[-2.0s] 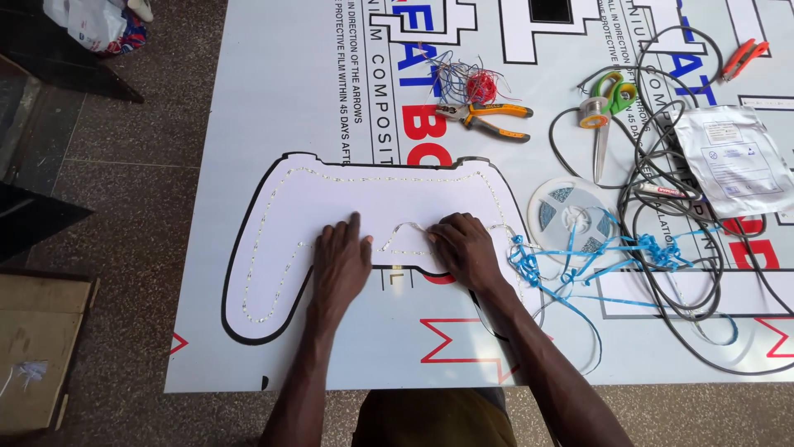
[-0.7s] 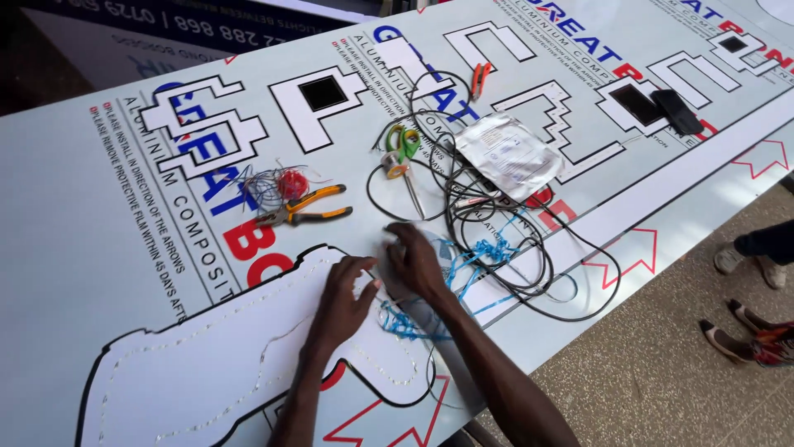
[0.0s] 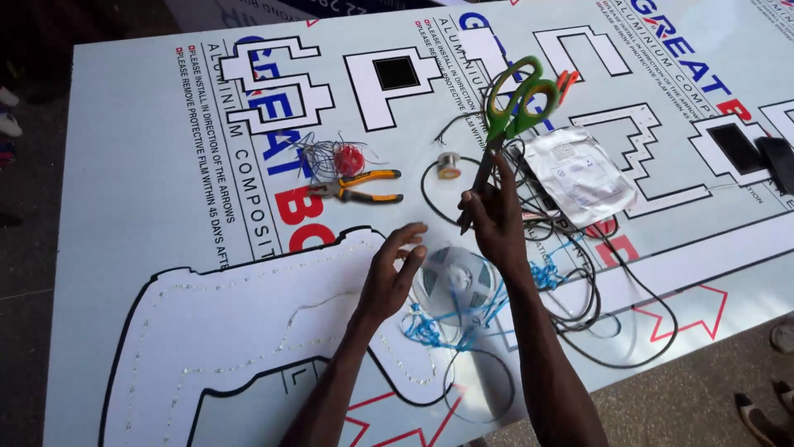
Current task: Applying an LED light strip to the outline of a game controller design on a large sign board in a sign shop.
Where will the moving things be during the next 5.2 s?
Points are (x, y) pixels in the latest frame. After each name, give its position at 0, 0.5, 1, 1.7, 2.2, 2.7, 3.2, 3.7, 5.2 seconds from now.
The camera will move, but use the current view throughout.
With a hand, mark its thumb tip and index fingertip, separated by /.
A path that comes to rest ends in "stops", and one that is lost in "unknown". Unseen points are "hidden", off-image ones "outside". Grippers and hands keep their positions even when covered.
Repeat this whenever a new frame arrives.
green-handled scissors: (499, 134) (326, 320) (337, 331) (319, 385) (338, 387) (302, 376) (368, 302) (500, 244) (587, 310)
white LED light strip: (325, 302) (325, 302) (325, 302) (313, 298) (315, 320) (332, 308) (336, 291) stops
left hand: (422, 247)/(424, 225) (318, 337)/(330, 339) (249, 284)/(266, 284) (276, 316)/(273, 314) (260, 331)/(269, 307) (275, 353)/(276, 348) (298, 323)/(299, 306) (485, 263)/(487, 258) (559, 318)/(556, 307)
right hand: (469, 195)/(490, 156) (341, 345)/(322, 332) (376, 354)/(362, 334) (339, 431)/(332, 428) (346, 436)/(345, 426) (310, 426)/(309, 416) (371, 353)/(368, 346) (508, 286)/(496, 281) (616, 343)/(591, 351)

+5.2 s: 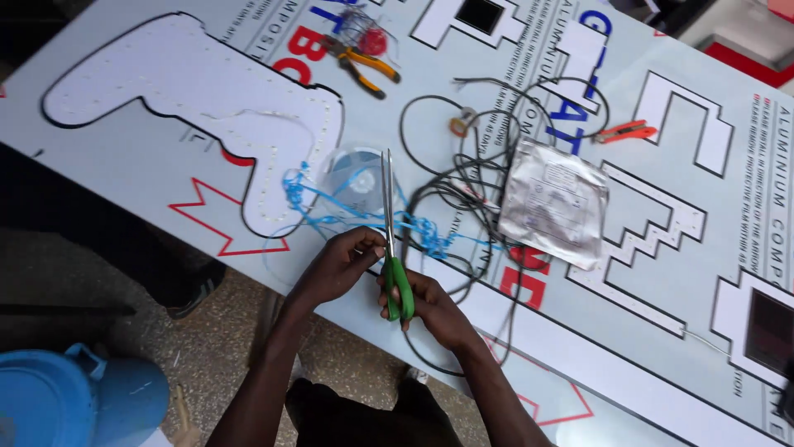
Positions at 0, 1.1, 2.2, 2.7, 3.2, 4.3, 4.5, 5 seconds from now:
green-handled scissors: (391, 246) (200, 202) (165, 159) (175, 162) (166, 158) (188, 160) (191, 164) (193, 164)
white LED light strip: (263, 114) (263, 114) (263, 114) (266, 114) (246, 99) (235, 88) (230, 86) (228, 83)
left hand: (379, 249)/(389, 245) (190, 119)/(195, 110) (177, 106)/(197, 72) (183, 111)/(187, 113) (174, 97)/(181, 88) (166, 92)/(195, 50) (159, 84)/(198, 52) (160, 84)/(201, 57)
right hand: (388, 289)/(376, 291) (188, 227)/(195, 246) (143, 179)/(141, 194) (146, 183)/(143, 195) (134, 179)/(135, 192) (169, 185)/(168, 191) (172, 190)/(172, 194) (172, 190)/(174, 194)

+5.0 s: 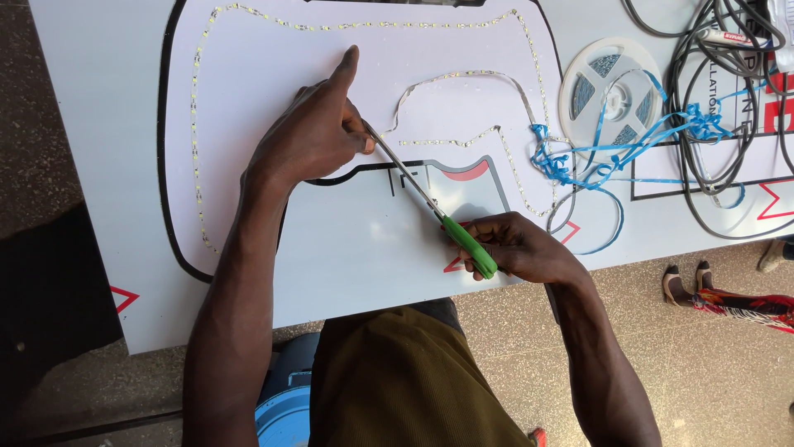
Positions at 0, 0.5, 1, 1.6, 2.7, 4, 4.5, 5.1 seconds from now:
green-handled scissors: (435, 207) (435, 208) (448, 206) (453, 199) (684, 81) outside stops
white LED light strip: (440, 76) (443, 75) (455, 73) (478, 72) (485, 77) (399, 49) (554, 38) outside
left hand: (358, 142)/(350, 51) (363, 144)/(346, 49) (370, 144)/(393, 117) (381, 145)/(431, 111) (440, 34)/(442, 3) (389, 36)/(390, 37) (540, 25)/(528, 42) outside
right hand: (465, 254)/(451, 254) (463, 254)/(448, 253) (468, 260)/(447, 237) (466, 252)/(462, 258) (665, 151)/(667, 111) (408, 81)/(404, 56) (558, 54)/(535, 53) (738, 49)/(690, 52)

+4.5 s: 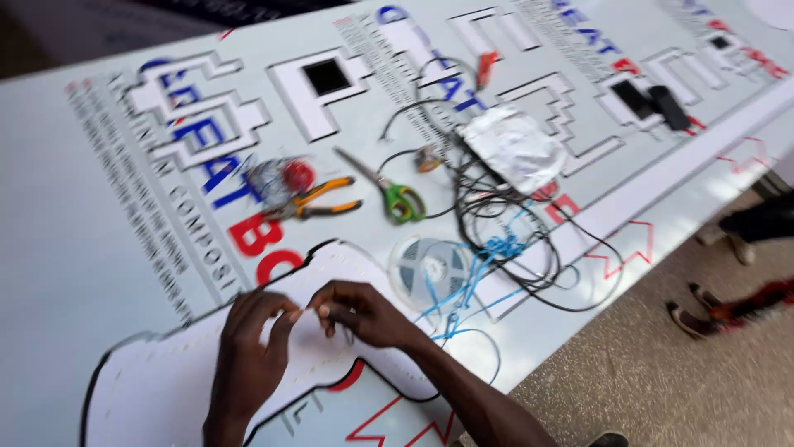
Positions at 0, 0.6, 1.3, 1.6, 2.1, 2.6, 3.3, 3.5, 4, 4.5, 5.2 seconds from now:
white LED light strip: (305, 309) (340, 258) (311, 320) (254, 352) (161, 411) (163, 392) (155, 407) (157, 405) (163, 401) (218, 365) (235, 355)
left hand: (291, 310)/(293, 318) (253, 256)/(223, 242) (304, 329)/(307, 311) (236, 363)/(237, 348) (127, 427)/(133, 409) outside/(76, 429) (122, 415)/(102, 420) (123, 414)/(103, 419) (137, 411)/(106, 417) (140, 408)/(111, 414) (175, 410)/(165, 398)
right hand: (320, 309)/(312, 311) (413, 262)/(406, 262) (309, 319)/(304, 335) (276, 354)/(267, 356) (187, 399)/(179, 397) (171, 388)/(166, 390) (171, 399)/(160, 402) (168, 401)/(159, 403) (182, 398)/(165, 399) (268, 343)/(248, 349) (264, 348)/(256, 352)

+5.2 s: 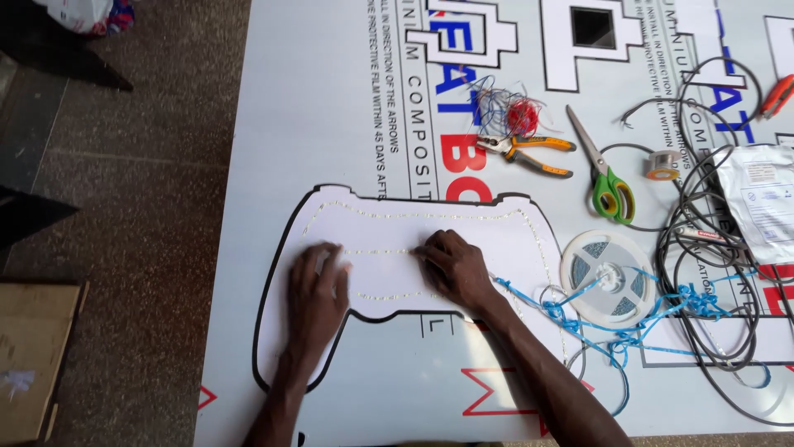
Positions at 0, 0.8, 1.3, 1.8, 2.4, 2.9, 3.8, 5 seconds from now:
white LED light strip: (403, 251) (411, 255) (444, 253) (461, 255) (459, 255) (485, 253) (552, 258) (524, 242)
left hand: (348, 266)/(345, 252) (399, 286)/(385, 252) (428, 295)/(412, 256) (430, 297)/(405, 255) (445, 293)/(409, 253) (503, 301)/(474, 255) (517, 291)/(497, 256) (506, 253)/(506, 255)
right hand: (427, 259)/(419, 258) (422, 263)/(421, 262) (470, 254)/(462, 247) (498, 260)/(489, 253) (494, 256)/(489, 254) (492, 257)/(491, 253) (599, 263)/(598, 264) (602, 189)/(605, 189)

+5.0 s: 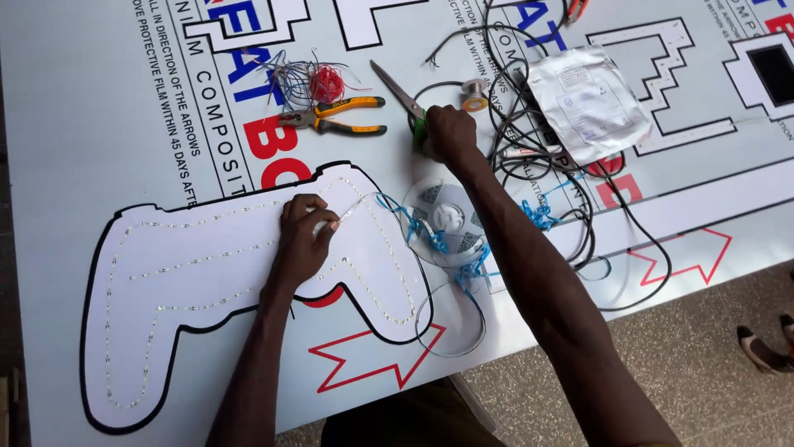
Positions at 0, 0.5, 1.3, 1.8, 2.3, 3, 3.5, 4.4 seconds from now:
green-handled scissors: (416, 112) (399, 223) (371, 295) (364, 301) (361, 304) (350, 290) (347, 282) (347, 279)
left hand: (333, 224)/(335, 226) (329, 227)/(332, 222) (329, 230)/(325, 203) (327, 231)/(324, 213) (329, 231)/(326, 218) (331, 231)/(328, 225) (333, 231)/(332, 222) (333, 230)/(334, 219)
right hand: (435, 134)/(436, 133) (419, 258)/(402, 252) (400, 326)/(400, 333) (383, 334)/(383, 337) (375, 331)/(373, 342) (367, 314)/(364, 329) (365, 306)/(361, 322) (364, 306)/(361, 321)

